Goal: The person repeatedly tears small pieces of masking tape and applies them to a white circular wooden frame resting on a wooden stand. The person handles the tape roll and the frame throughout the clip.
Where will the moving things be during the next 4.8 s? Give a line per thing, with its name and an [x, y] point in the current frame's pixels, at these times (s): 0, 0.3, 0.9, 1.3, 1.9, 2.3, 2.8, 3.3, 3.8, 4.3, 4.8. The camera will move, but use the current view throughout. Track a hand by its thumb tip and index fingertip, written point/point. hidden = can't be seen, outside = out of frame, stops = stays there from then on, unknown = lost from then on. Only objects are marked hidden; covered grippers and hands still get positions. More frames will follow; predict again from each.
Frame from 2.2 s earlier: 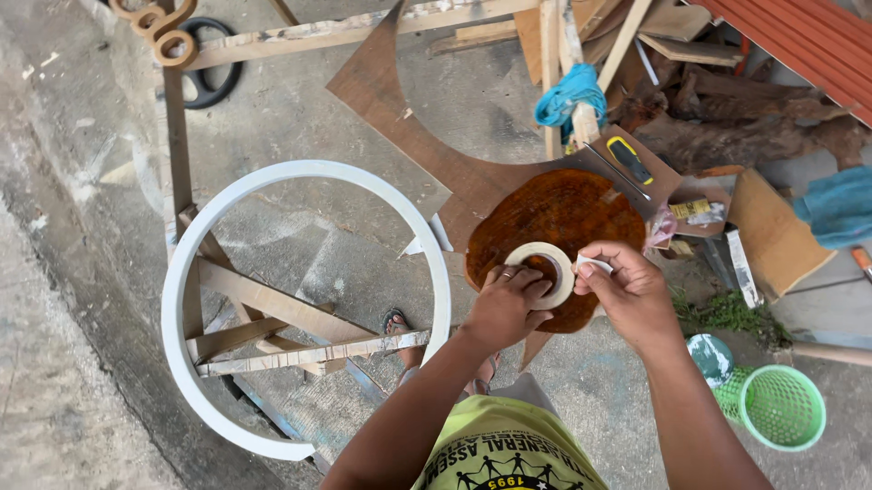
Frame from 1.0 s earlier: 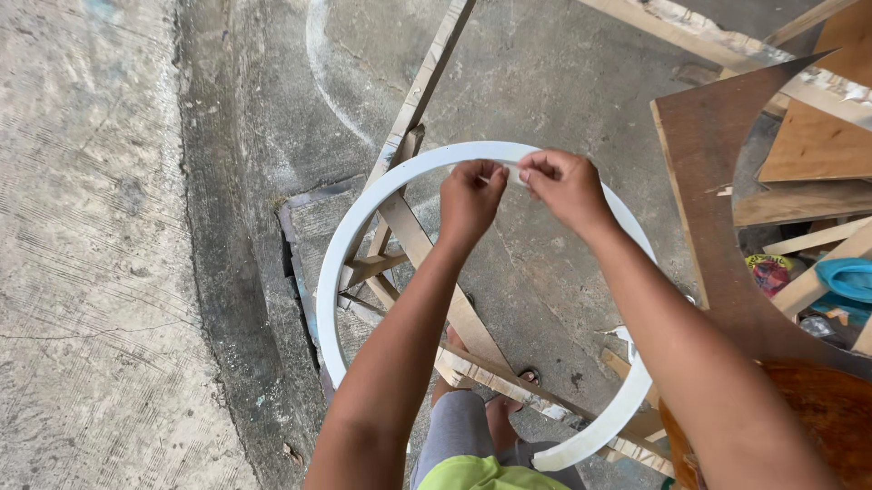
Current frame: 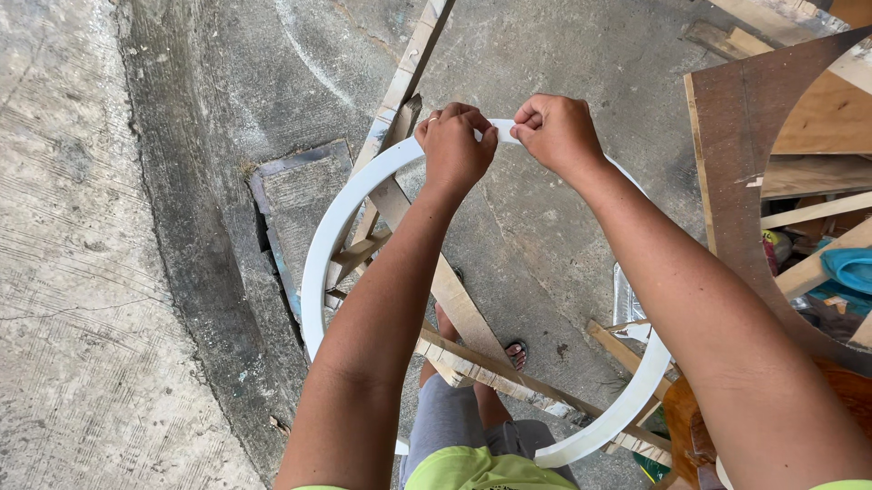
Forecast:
white circular wooden frame: [490, 129] [490, 129] [490, 129] [490, 129] [490, 129] [490, 131] [490, 130] [493, 130] [496, 130] [501, 131] [528, 132]
left hand: [492, 134]/[489, 135] [497, 134]/[490, 135] [497, 133]/[490, 136] [495, 134]/[491, 136] [496, 136]/[482, 138] [480, 129]/[475, 117] [488, 129]/[479, 126] [489, 124]/[478, 123] [488, 131]/[478, 123] [487, 118]/[479, 127] [496, 111]/[478, 119]
right hand: [521, 130]/[516, 123] [509, 129]/[515, 127] [510, 129]/[515, 127] [511, 130]/[514, 127] [509, 132]/[515, 125] [510, 133]/[518, 119] [499, 136]/[510, 124] [509, 137]/[511, 126] [511, 138]/[512, 121] [517, 122]/[513, 124] [591, 167]/[586, 159]

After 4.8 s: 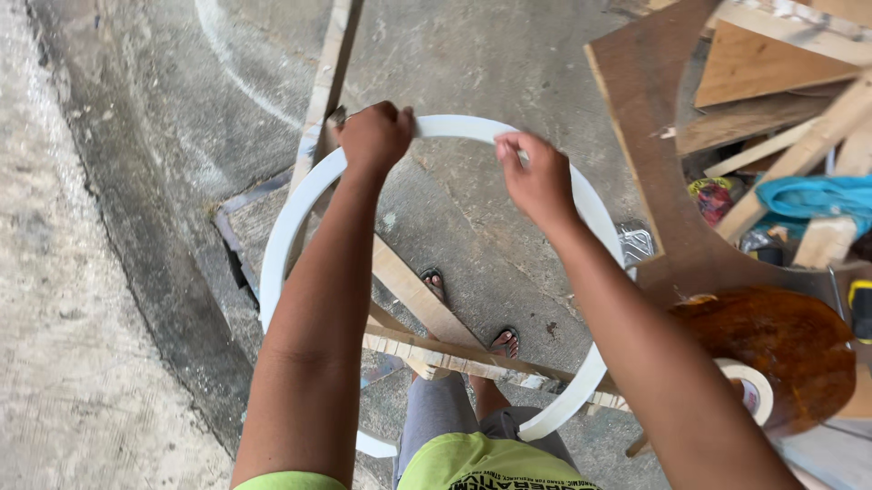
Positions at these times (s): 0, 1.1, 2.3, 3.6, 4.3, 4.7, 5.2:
masking tape roll: [741, 392] [744, 401] [823, 488] outside [814, 474] [830, 478] [811, 462]
white circular wooden frame: [447, 125] [460, 104] stops
left hand: [411, 111]/[399, 121] [717, 436]/[734, 427] outside outside outside outside outside
right hand: [503, 147]/[499, 140] [814, 474]/[815, 458] [861, 486]/[855, 481] outside outside outside outside

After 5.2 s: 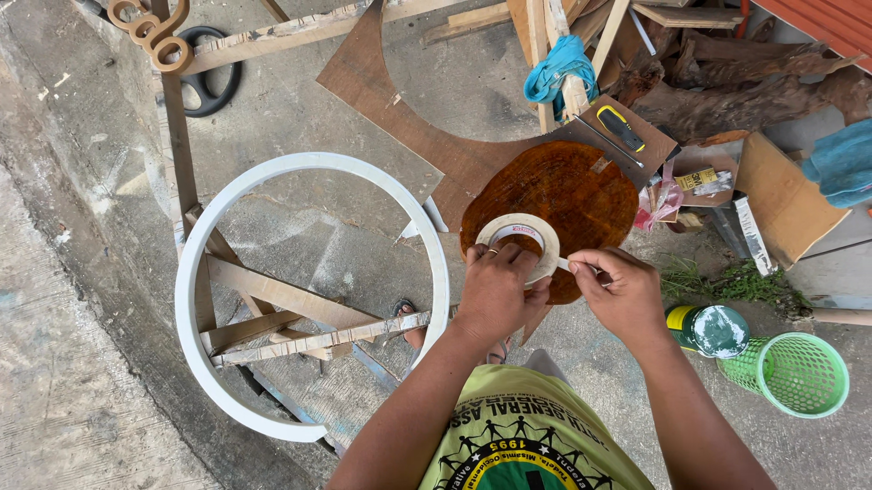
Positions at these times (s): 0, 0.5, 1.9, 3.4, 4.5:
small piece of masking tape: hidden hidden [568, 242] [224, 200] [230, 202]
left hand: [542, 282]/[533, 265] [546, 286]/[538, 269] [540, 274]/[539, 245] [214, 204]/[214, 209] [227, 206]/[226, 212]
right hand: [576, 262]/[572, 258] [582, 266]/[577, 262] [566, 247]/[563, 230] [233, 192]/[229, 190] [236, 193]/[233, 193]

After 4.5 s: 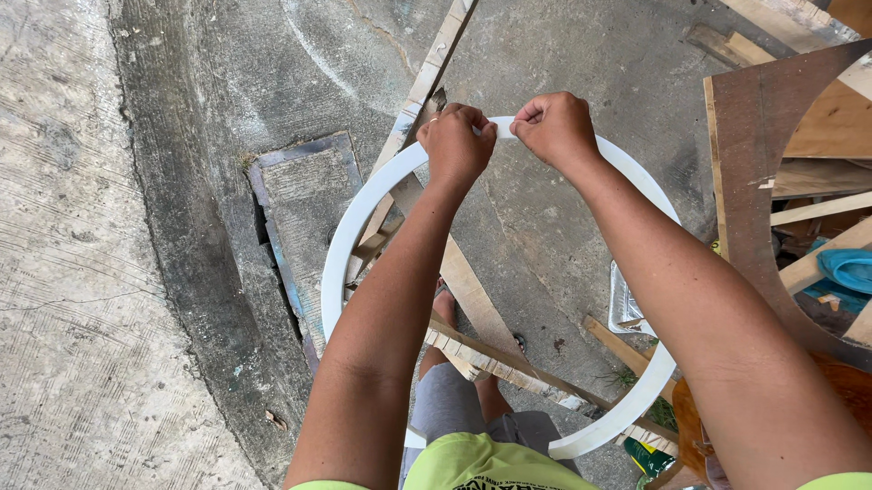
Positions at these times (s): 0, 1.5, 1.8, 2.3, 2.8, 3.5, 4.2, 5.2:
white circular wooden frame: [503, 127] [503, 127] [503, 127] [501, 125] [503, 130] [503, 128] [524, 128] [697, 211]
left hand: [493, 129]/[486, 134] [492, 131]/[485, 131] [492, 131]/[484, 131] [492, 122]/[479, 119] [496, 111]/[481, 130] [491, 120]/[485, 125] [495, 134]/[486, 120] [730, 409]/[754, 410]
right hand: [521, 126]/[517, 122] [509, 127]/[516, 125] [510, 129]/[527, 110] [497, 133]/[512, 119] [503, 123]/[509, 121] [517, 134]/[511, 119] [574, 146]/[569, 127] [815, 460]/[817, 442]

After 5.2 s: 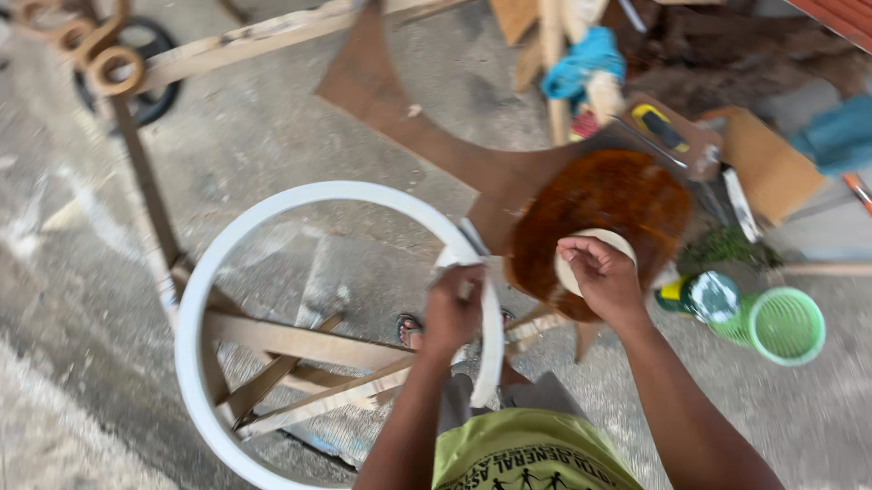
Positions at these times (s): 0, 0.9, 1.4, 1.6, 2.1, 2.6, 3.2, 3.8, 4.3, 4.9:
masking tape roll: [597, 261] [615, 260] [640, 256] [628, 252] [634, 256] [636, 262] [631, 265] [627, 261] [623, 258] [615, 250]
white circular wooden frame: [338, 189] [302, 190] stops
small piece of masking tape: hidden hidden hidden hidden hidden hidden hidden hidden [698, 284] [696, 250]
left hand: [478, 280]/[487, 267] [631, 293]/[625, 273] [668, 295]/[649, 284] [660, 287]/[639, 279] [674, 294]/[656, 281] [677, 301]/[660, 289] [673, 298]/[653, 289] [670, 298]/[649, 287] [660, 297]/[646, 285] [659, 282]/[637, 266]
right hand: [569, 254]/[560, 242] [661, 283]/[665, 267] [706, 268]/[710, 258] [708, 273]/[711, 263] [687, 278]/[698, 260] [704, 276]/[709, 274] [695, 278]/[696, 278] [691, 281]/[692, 280] [679, 278]/[679, 275] [692, 259]/[694, 244]

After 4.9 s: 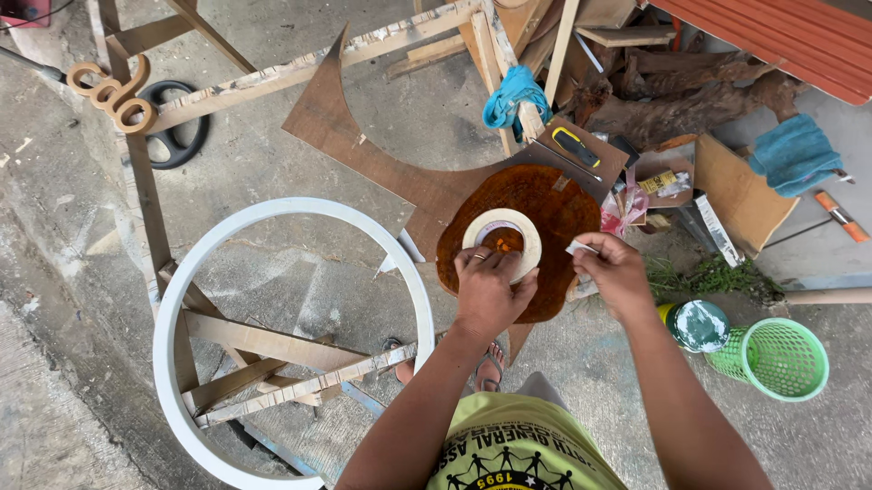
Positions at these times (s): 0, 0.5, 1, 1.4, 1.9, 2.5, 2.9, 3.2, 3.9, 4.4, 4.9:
small piece of masking tape: [580, 248] [497, 263] [287, 286] [170, 274] [186, 268] [192, 269] [187, 268] [186, 269] [193, 268] stops
left hand: [536, 273]/[519, 259] [484, 268]/[482, 262] [269, 300]/[275, 304] [160, 282]/[168, 287] [174, 277]/[176, 282] [181, 275]/[182, 278] [175, 274]/[178, 277] [177, 274]/[180, 277] [183, 274]/[184, 278] stops
right hand: [577, 255]/[579, 242] [500, 269]/[495, 254] [299, 289]/[293, 268] [184, 268]/[179, 266] [198, 259]/[197, 258] [197, 260]/[198, 257] [194, 259]/[197, 259] [181, 261]/[197, 259] [200, 263]/[205, 260] stops

